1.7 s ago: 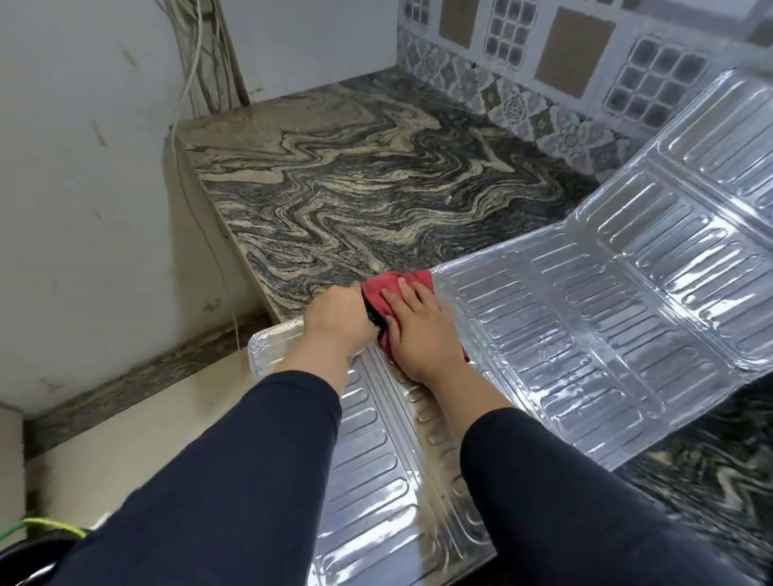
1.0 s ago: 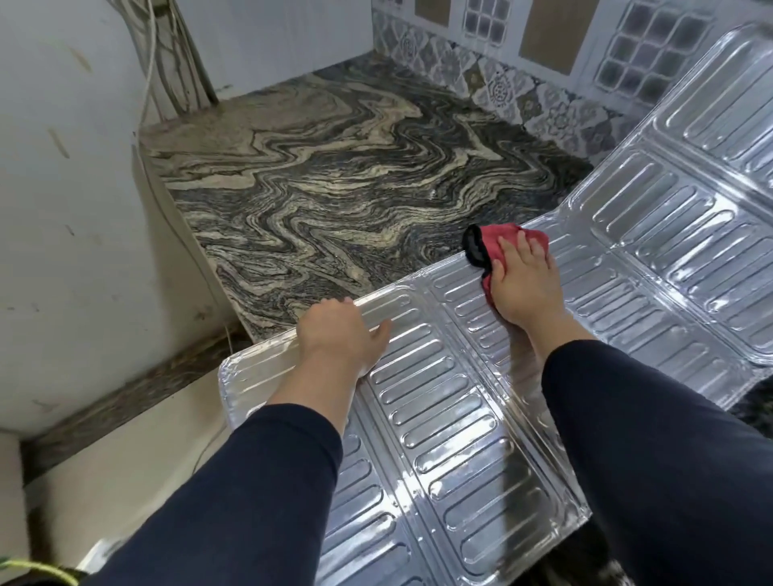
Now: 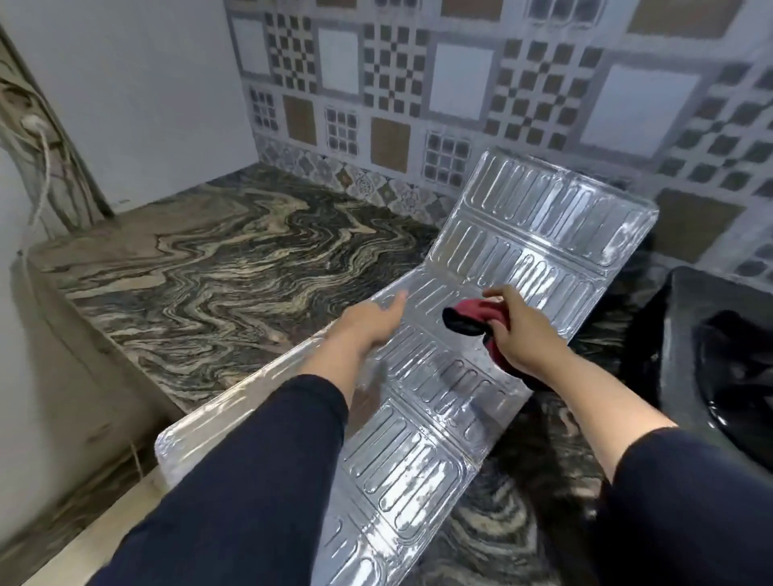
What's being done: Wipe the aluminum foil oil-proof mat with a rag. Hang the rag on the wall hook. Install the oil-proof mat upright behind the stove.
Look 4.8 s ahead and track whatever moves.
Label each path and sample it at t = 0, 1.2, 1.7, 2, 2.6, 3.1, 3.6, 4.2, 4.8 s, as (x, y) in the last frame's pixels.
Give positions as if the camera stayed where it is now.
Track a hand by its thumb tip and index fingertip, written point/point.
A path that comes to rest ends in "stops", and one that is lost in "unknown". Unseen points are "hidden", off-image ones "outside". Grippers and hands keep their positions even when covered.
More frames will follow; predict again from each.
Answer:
red rag with black trim: (486, 324) outside (673, 12) outside stops
folding aluminum foil oil-proof mat: (447, 369) (669, 137) (669, 137) (669, 137) (439, 354) (422, 352) (423, 354) (387, 332) (323, 198)
left hand: (408, 290)/(377, 308) outside outside (544, 101)/(546, 84) (324, 330)/(326, 323) (328, 328)/(326, 324) (343, 329)/(334, 328) (299, 267)/(310, 263) (198, 119)/(207, 106)
right hand: (492, 318)/(483, 292) outside outside (583, 99)/(559, 82) (386, 311)/(371, 310) (358, 305)/(353, 306) (365, 307)/(357, 312) (373, 246)/(361, 243) (436, 93)/(427, 84)

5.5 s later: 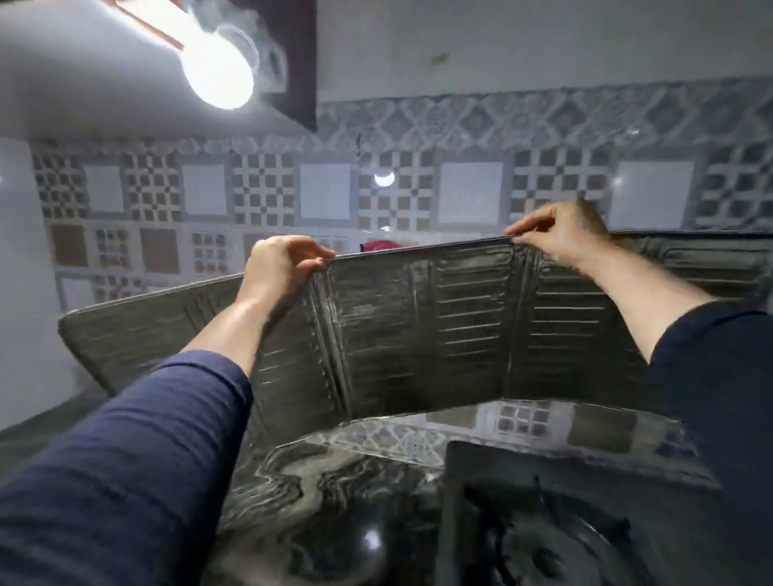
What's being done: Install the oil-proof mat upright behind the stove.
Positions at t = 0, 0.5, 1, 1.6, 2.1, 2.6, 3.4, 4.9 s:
folding aluminum foil oil-proof mat: (425, 329) (529, 356) (537, 407) (544, 411) (531, 404) (523, 402) (518, 406) (504, 406)
left hand: (318, 263)/(326, 257) (450, 298)/(456, 294) (476, 348)/(481, 349) (469, 347)/(476, 334) (448, 347)/(452, 337) (452, 352)/(454, 343) (444, 353)/(442, 349) (438, 352)/(437, 352)
right hand: (514, 241)/(508, 231) (614, 284)/(606, 276) (612, 354)/(601, 349) (532, 354)/(518, 349) (516, 340)/(498, 338) (510, 340)/(494, 337) (502, 348)/(484, 334) (500, 345)/(479, 333)

